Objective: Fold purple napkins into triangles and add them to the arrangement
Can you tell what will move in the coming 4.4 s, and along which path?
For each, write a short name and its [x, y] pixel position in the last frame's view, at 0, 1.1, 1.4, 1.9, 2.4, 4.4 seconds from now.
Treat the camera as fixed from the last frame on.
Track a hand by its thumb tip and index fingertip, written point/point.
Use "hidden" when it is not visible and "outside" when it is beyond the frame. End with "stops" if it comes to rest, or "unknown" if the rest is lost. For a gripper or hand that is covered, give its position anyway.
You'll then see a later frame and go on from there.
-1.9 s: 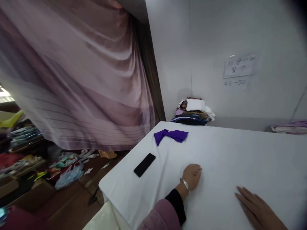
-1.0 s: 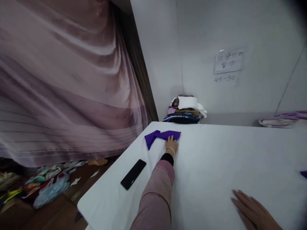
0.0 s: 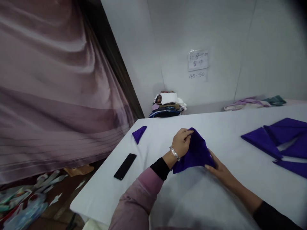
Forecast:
purple cloth napkin: [194, 152] [207, 182] [206, 182] [205, 184] [204, 173] [197, 149]
left hand: [189, 136]/[195, 132] [189, 172]/[185, 161] [183, 169]/[183, 167] [176, 162]/[176, 166] [186, 155]/[186, 150] [164, 133]/[161, 132]
right hand: [206, 164]/[206, 149] [225, 171]/[220, 162] [227, 171]/[223, 168] [230, 177]/[222, 172] [221, 180]/[215, 166] [254, 138]/[251, 132]

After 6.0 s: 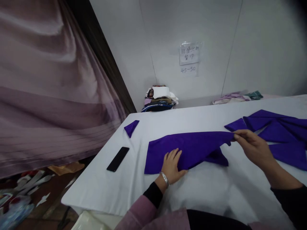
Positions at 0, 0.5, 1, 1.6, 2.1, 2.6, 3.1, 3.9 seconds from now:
purple cloth napkin: [189, 148] [199, 153] [184, 129] [181, 142] [183, 150] [190, 161] [187, 155] [182, 156]
left hand: [186, 172]/[182, 152] [149, 145]/[150, 141] [151, 103]/[150, 102] [150, 156]/[148, 151] [149, 165]/[149, 168] [154, 157]/[151, 157] [152, 146]/[152, 149] [148, 149]/[149, 151]

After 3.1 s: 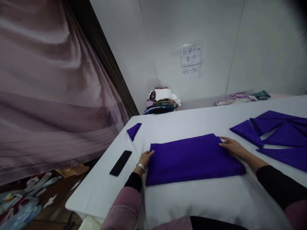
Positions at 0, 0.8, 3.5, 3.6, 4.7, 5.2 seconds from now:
purple cloth napkin: [191, 158] [186, 160] [181, 155] stops
left hand: [155, 149]/[154, 153] [150, 153]/[151, 155] [148, 170]/[150, 161] [145, 166]/[145, 157] unknown
right hand: [219, 144]/[218, 138] [218, 140]/[214, 133] unknown

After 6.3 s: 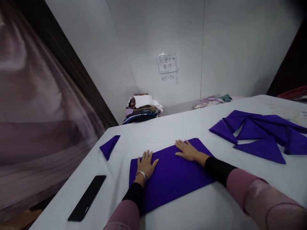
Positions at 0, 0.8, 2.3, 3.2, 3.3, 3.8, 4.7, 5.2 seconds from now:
purple cloth napkin: [172, 171] [180, 170] [172, 173] [172, 176] [171, 176] [176, 176] stops
left hand: [157, 160]/[151, 152] [131, 168]/[129, 168] [133, 193]/[126, 184] [129, 202]/[123, 192] [129, 201]/[122, 191] [173, 211]/[164, 187] [153, 208]/[143, 192] [160, 170]/[153, 160]

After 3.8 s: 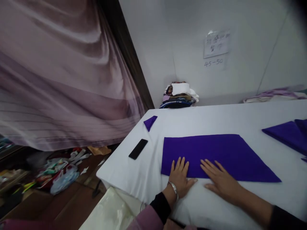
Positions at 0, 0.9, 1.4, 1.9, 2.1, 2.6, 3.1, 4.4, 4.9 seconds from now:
purple cloth napkin: [209, 154] [209, 154] [209, 154] [209, 154] [207, 151] [205, 153] [213, 120] [213, 155] [213, 155]
left hand: [195, 179]/[189, 161] [178, 171]/[172, 158] [188, 148]/[182, 139] [184, 141]/[180, 136] [179, 138]/[178, 135] [176, 140]/[176, 138] [174, 125]/[176, 125] [190, 142]/[182, 135] [196, 144]/[188, 136]
right hand: [201, 184]/[194, 166] [219, 178]/[214, 160] [203, 154]/[202, 142] [229, 136]/[227, 130] [227, 136]/[222, 132] [230, 135]/[225, 134] [261, 122]/[256, 124] [204, 143]/[205, 135] [224, 148]/[226, 138]

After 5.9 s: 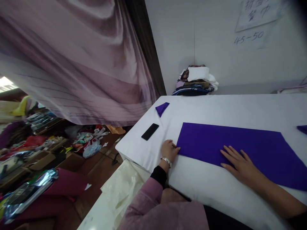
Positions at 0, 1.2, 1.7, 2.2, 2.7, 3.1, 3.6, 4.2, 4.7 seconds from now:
left hand: [179, 148]/[177, 148] [177, 151]/[177, 152] [204, 141]/[200, 132] [205, 132]/[197, 124] [205, 131]/[198, 123] [254, 141]/[241, 127] [208, 128]/[199, 122] [212, 146]/[204, 133] [175, 153]/[174, 152]

